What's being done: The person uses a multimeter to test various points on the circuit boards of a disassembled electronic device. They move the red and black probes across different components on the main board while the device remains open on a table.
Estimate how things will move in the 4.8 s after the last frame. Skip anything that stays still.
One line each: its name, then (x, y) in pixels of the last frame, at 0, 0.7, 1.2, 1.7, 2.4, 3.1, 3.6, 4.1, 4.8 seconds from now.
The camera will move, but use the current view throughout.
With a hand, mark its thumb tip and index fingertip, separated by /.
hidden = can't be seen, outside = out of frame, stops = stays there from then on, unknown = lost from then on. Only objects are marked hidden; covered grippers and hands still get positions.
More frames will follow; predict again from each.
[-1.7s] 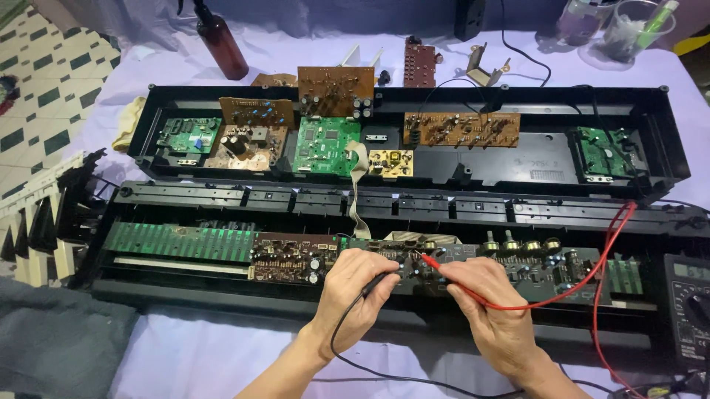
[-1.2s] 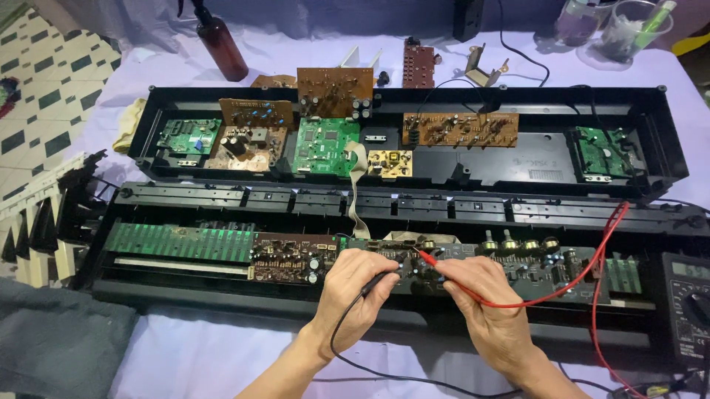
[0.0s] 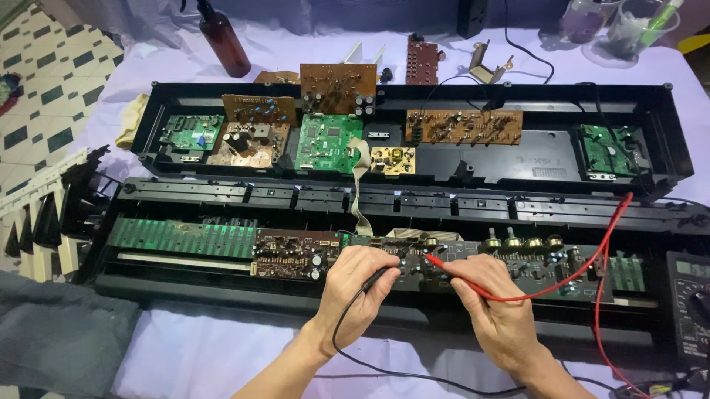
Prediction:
black multimeter probe: (377, 276) (378, 276) (377, 278) (371, 276) (366, 271) (361, 269) stops
left hand: (397, 271)/(396, 266) (398, 271)/(397, 266) (397, 273)/(395, 273) (392, 270)/(392, 270) (382, 262)/(382, 272) (377, 257)/(377, 271) stops

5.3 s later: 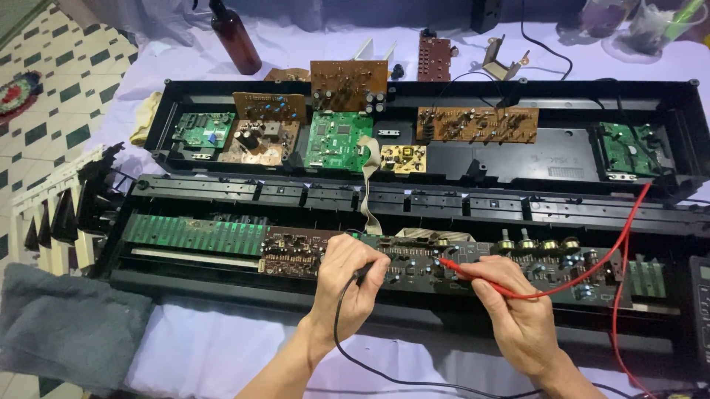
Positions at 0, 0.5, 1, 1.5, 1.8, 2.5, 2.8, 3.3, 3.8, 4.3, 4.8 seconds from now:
red multimeter probe: (474, 277) (485, 280) (478, 287) (474, 287) (472, 290) (482, 287) (479, 287) (489, 290) (491, 287) (476, 292) (476, 292)
black multimeter probe: (367, 269) (365, 280) (387, 285) stops
left hand: (384, 259)/(379, 271) (383, 269)/(385, 286) (405, 278)/(401, 290) (408, 279)/(407, 288) (410, 279)/(408, 287) (410, 278)/(407, 288) (410, 279)/(407, 288) (406, 278)/(406, 287) (406, 277)/(405, 288) (408, 279)/(407, 289) (411, 281)/(409, 288)
right hand: (480, 282)/(463, 270) (498, 283)/(476, 272) (480, 285)/(466, 281) (480, 292)/(463, 283) (476, 294)/(461, 287) (485, 290)/(472, 282) (483, 292)/(470, 282) (494, 288)/(480, 285) (495, 284)/(480, 284) (477, 293)/(464, 289) (477, 293)/(464, 289)

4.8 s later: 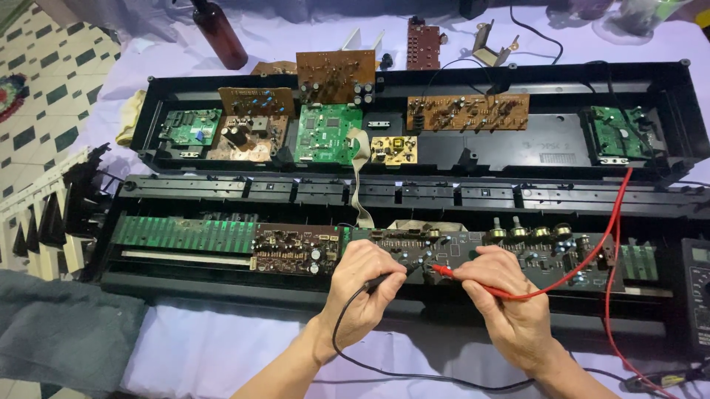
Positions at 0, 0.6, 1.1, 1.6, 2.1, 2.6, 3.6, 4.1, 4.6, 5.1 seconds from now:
black multimeter probe: (383, 278) (381, 279) (382, 279) (382, 280) (381, 279) (381, 279) (369, 273) stops
left hand: (402, 273)/(400, 280) (400, 273)/(400, 282) (401, 272)/(400, 281) (402, 274)/(399, 282) (400, 273)/(398, 282) (400, 273)/(399, 282) (388, 266)/(386, 280) stops
right hand: (469, 283)/(457, 279) (480, 282)/(466, 283) (480, 281)/(468, 284) (478, 282)/(465, 285) (479, 285)/(465, 287) (470, 288)/(459, 285) (456, 289)/(449, 283) stops

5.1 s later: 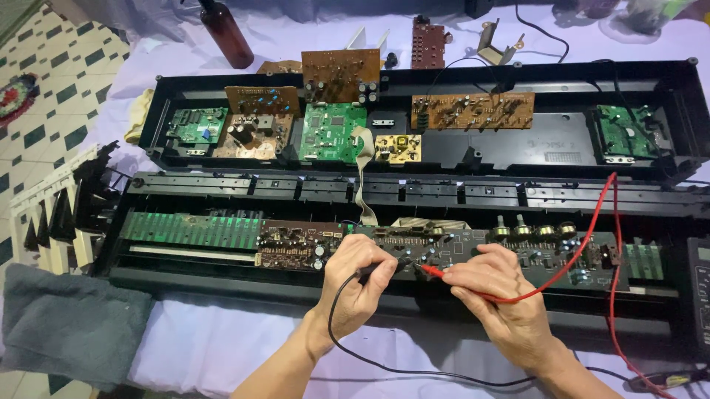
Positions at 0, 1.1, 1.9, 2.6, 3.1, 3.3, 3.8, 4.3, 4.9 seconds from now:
red multimeter probe: (458, 284) (459, 283) (461, 282) (467, 282) (472, 281) (473, 282) (493, 279) (480, 282) (482, 283)
black multimeter probe: (372, 269) (373, 269) (373, 269) (364, 266) (361, 263) (361, 263) (372, 278) (383, 278) (383, 279)
left hand: (390, 261)/(388, 273) (391, 261)/(389, 274) (392, 261)/(389, 275) (383, 258)/(379, 272) (380, 254)/(375, 272) (379, 253)/(375, 270) (390, 270)/(387, 285) (401, 272)/(400, 286) (404, 275)/(404, 281)
right hand: (456, 288)/(447, 279) (457, 288)/(449, 281) (460, 284)/(449, 278) (466, 284)/(458, 279) (473, 282)/(462, 281) (473, 282)/(462, 281) (498, 276)/(485, 277) (477, 282)/(470, 281) (480, 280)/(472, 283)

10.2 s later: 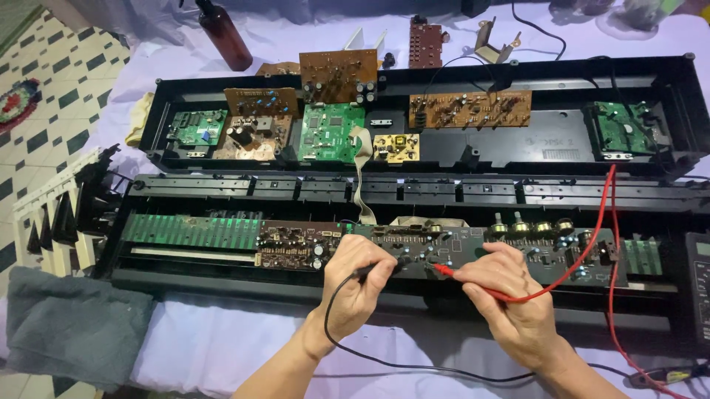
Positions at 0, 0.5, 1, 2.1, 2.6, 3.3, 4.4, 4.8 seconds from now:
red multimeter probe: (468, 283) (477, 281) (478, 280) (477, 281) (478, 280) (480, 280) (480, 271) (481, 273)
black multimeter probe: (368, 269) (370, 269) (376, 271) (378, 274) (377, 274) (375, 272) (384, 292) (389, 289)
left hand: (387, 261)/(390, 275) (390, 261)/(391, 275) (395, 264)/(396, 275) (399, 267)/(398, 279) (397, 265)/(395, 279) (394, 263)/(390, 279) (413, 285)/(413, 289) (414, 285)/(413, 288)
right hand: (468, 284)/(457, 278) (479, 281)/(466, 277) (480, 281)/(466, 278) (480, 280)/(467, 279) (481, 280)/(468, 279) (479, 279)/(467, 277) (479, 269)/(471, 270) (483, 270)/(474, 269)

